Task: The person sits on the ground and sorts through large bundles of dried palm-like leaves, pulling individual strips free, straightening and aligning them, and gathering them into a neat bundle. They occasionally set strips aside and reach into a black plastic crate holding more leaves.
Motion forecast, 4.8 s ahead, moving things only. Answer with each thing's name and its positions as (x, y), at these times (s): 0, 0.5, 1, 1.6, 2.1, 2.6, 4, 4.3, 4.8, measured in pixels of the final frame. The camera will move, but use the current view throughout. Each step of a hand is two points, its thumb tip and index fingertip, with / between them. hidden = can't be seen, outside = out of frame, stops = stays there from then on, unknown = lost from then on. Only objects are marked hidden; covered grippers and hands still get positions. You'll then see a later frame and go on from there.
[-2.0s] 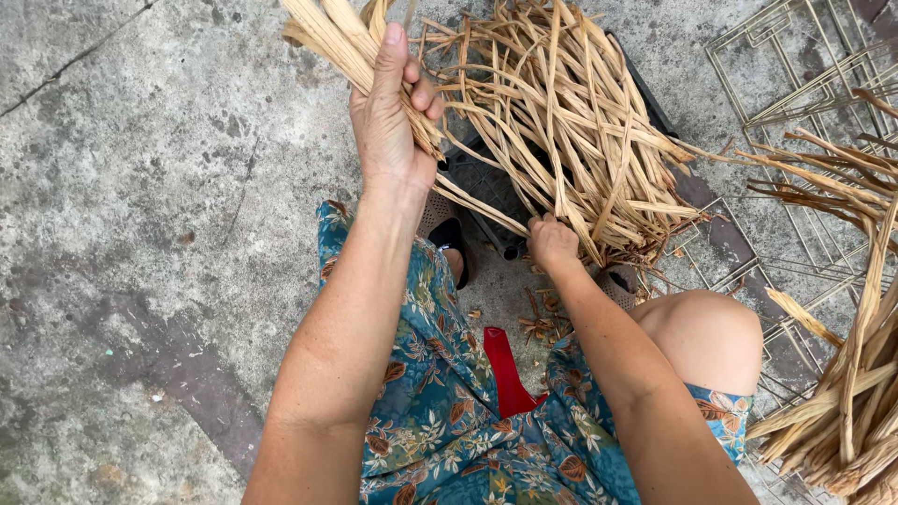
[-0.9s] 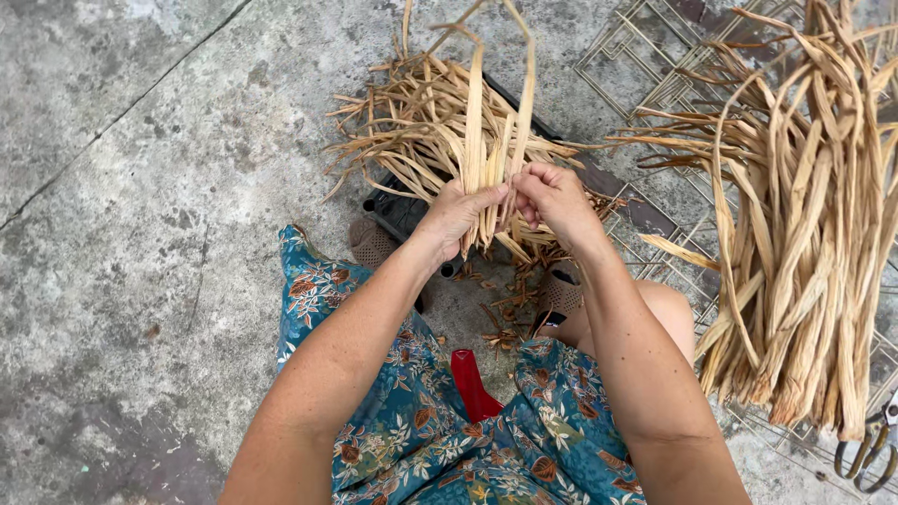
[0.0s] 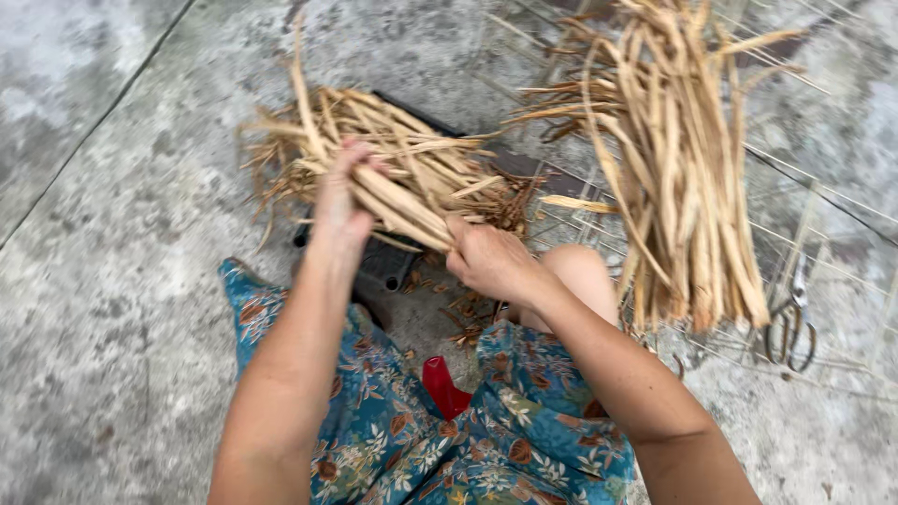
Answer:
bundle of dried leaf strips: (379, 189) (681, 136) (711, 162) (693, 147) hidden hidden hidden hidden hidden
left hand: (362, 148)/(354, 140) outside (735, 215)/(756, 165) (702, 224)/(721, 182) (348, 109)/(354, 98) (307, 111)/(310, 99) (278, 147)/(277, 133) (281, 147)/(279, 143) (237, 134)/(247, 124)
right hand: (456, 251)/(459, 240) (722, 290)/(738, 236) (723, 300)/(755, 260) (678, 281)/(745, 251) (713, 236)/(768, 199) (428, 203)/(427, 185) (382, 230)/(383, 207) (343, 220)/(338, 203) (391, 164)/(402, 149)

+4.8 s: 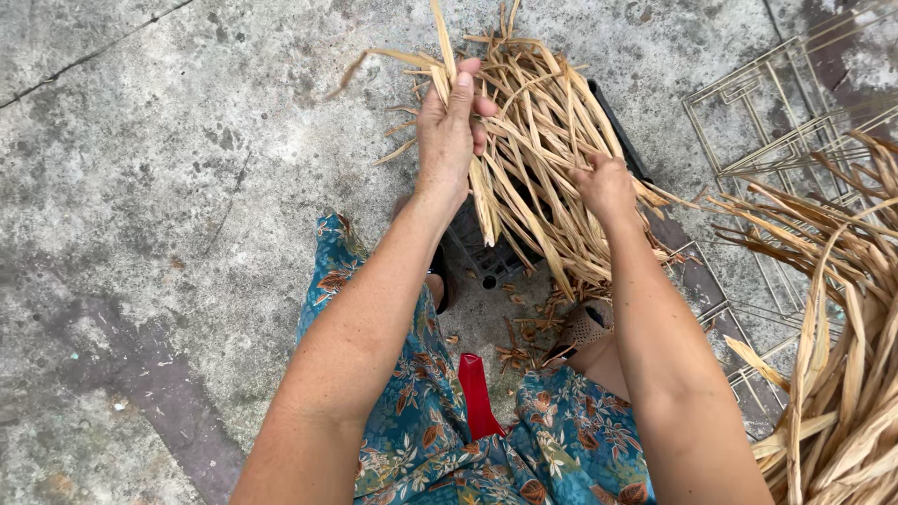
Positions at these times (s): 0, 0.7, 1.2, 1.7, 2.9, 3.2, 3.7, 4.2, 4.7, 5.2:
bundle of dried leaf strips: (457, 109) (448, 101) (458, 98) (606, 146) (535, 89) (527, 79) (542, 91) (548, 114) (476, 80) (481, 70)
left hand: (463, 77)/(475, 66) (456, 70)/(472, 62) (466, 65)/(482, 58) (570, 135)/(588, 127) (582, 101)/(552, 18) (579, 89)/(543, 27) (591, 94)/(571, 89) (596, 105)/(581, 94) (488, 39)/outside (539, 54)/outside
right hand: (565, 170)/(584, 159) (492, 204)/(530, 177) (545, 185)/(550, 177) (671, 139)/(651, 132) (687, 182)/(643, 156) (672, 194)/(658, 182) (588, 220)/(604, 219) (733, 191)/(670, 152) (621, 223)/(592, 198) (602, 215)/(624, 203)

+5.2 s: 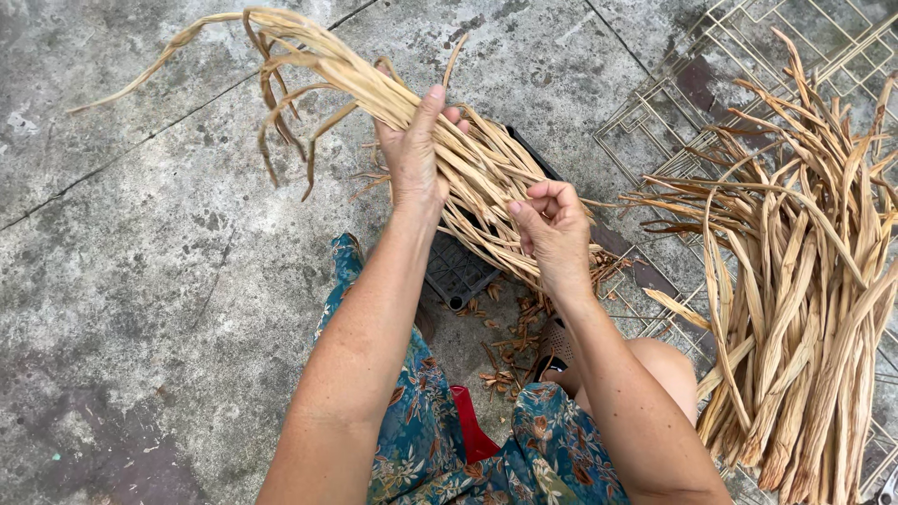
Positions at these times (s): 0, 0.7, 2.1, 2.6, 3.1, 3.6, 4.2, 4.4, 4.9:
bundle of dried leaf strips: (403, 112) (438, 111) (446, 136) (390, 135) (336, 149) (470, 146) (445, 123) (459, 130) (471, 126)
single dried leaf strip: hidden hidden hidden (517, 170) (767, 119) hidden hidden hidden hidden
left hand: (437, 92)/(383, 70) (473, 102)/(439, 69) (457, 114)/(438, 85) (377, 93)/(370, 76) (343, 111)/(347, 112) (477, 115)/(491, 109) (486, 108)/(442, 70) (503, 118)/(453, 76) (514, 127)/(487, 92)
right hand: (515, 202)/(531, 192) (519, 214)/(527, 209) (586, 179)/(547, 173) (608, 200)/(600, 189) (776, 171)/(802, 150) (539, 196)/(524, 176) (584, 180)/(537, 178) (590, 182)/(536, 173) (555, 178)/(550, 148)

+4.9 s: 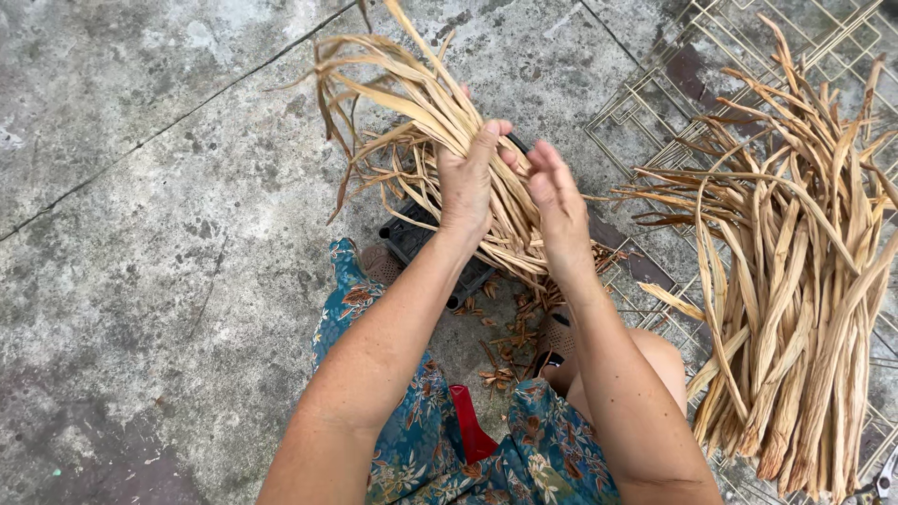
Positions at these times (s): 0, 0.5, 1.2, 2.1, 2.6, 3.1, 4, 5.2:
bundle of dried leaf strips: (456, 126) (453, 169) (855, 273) (792, 298) hidden hidden hidden hidden
left hand: (497, 127)/(470, 92) (460, 136)/(469, 133) outside/(893, 121) (807, 342)/(829, 299) (587, 184)/(599, 147) (461, 118)/(461, 98) (429, 117)/(433, 102) (478, 102)/(480, 90)
right hand: (539, 177)/(534, 146) (484, 248)/(511, 187) (815, 421)/(870, 397) (723, 393)/(825, 383) (782, 390)/(882, 370) (538, 231)/(547, 211) (514, 202)/(535, 186) (634, 151)/(594, 156)

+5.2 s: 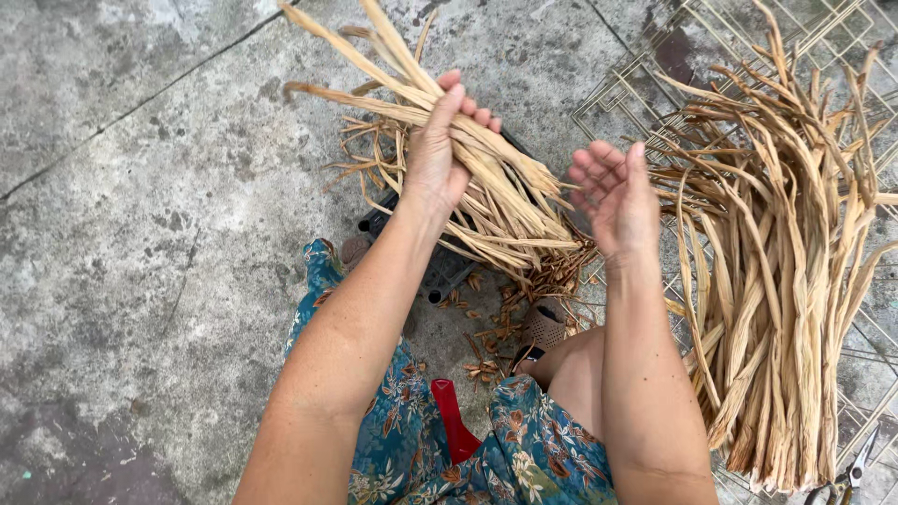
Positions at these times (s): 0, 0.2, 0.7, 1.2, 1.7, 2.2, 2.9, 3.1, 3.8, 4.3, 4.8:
bundle of dried leaf strips: (446, 119) (441, 118) (443, 105) (445, 99) (469, 130) (821, 253) (780, 273) (780, 273) hidden hidden hidden
left hand: (462, 88)/(465, 74) (444, 80)/(456, 65) (501, 97)/(495, 75) (501, 106)/(500, 96) (484, 73)/(474, 44) outside/(867, 153) (792, 352)/(807, 314) (769, 313)/(796, 278) (459, 142)/(463, 130) (428, 124)/(435, 110) (434, 123)/(440, 112)
right hand: (630, 144)/(587, 149) (592, 157)/(535, 156) (573, 145)/(519, 137) (524, 151)/(515, 123) (594, 294)/(609, 259) (803, 430)/(821, 419) (732, 397)/(814, 393) (735, 408)/(826, 403) (613, 426)/(621, 427) (512, 218)/(509, 217) (477, 208)/(485, 204)

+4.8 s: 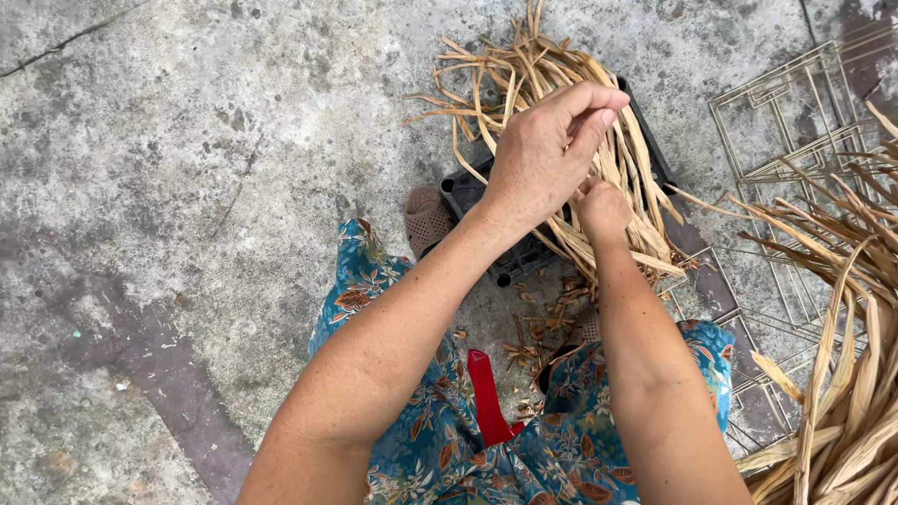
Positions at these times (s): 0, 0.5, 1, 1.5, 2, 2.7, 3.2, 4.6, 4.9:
bundle of dried leaf strips: hidden hidden hidden (573, 192) (684, 172) (797, 209) (803, 227) (734, 209) (728, 221)
left hand: (610, 114)/(620, 100) (598, 109)/(609, 95) (607, 114)/(616, 98) (594, 110)/(603, 96) (644, 163)/(639, 134) (700, 264)/(689, 257) (634, 301)/(652, 302) (682, 275)/(687, 243) (670, 297)/(669, 234)
right hand: (574, 190)/(583, 187) (632, 237)/(646, 225) (530, 211)/(568, 171) (525, 212)/(544, 188) (665, 171)/(654, 167) (791, 212)/(781, 191) (837, 200)/(824, 196) (816, 187)/(758, 186) (799, 188)/(759, 182)

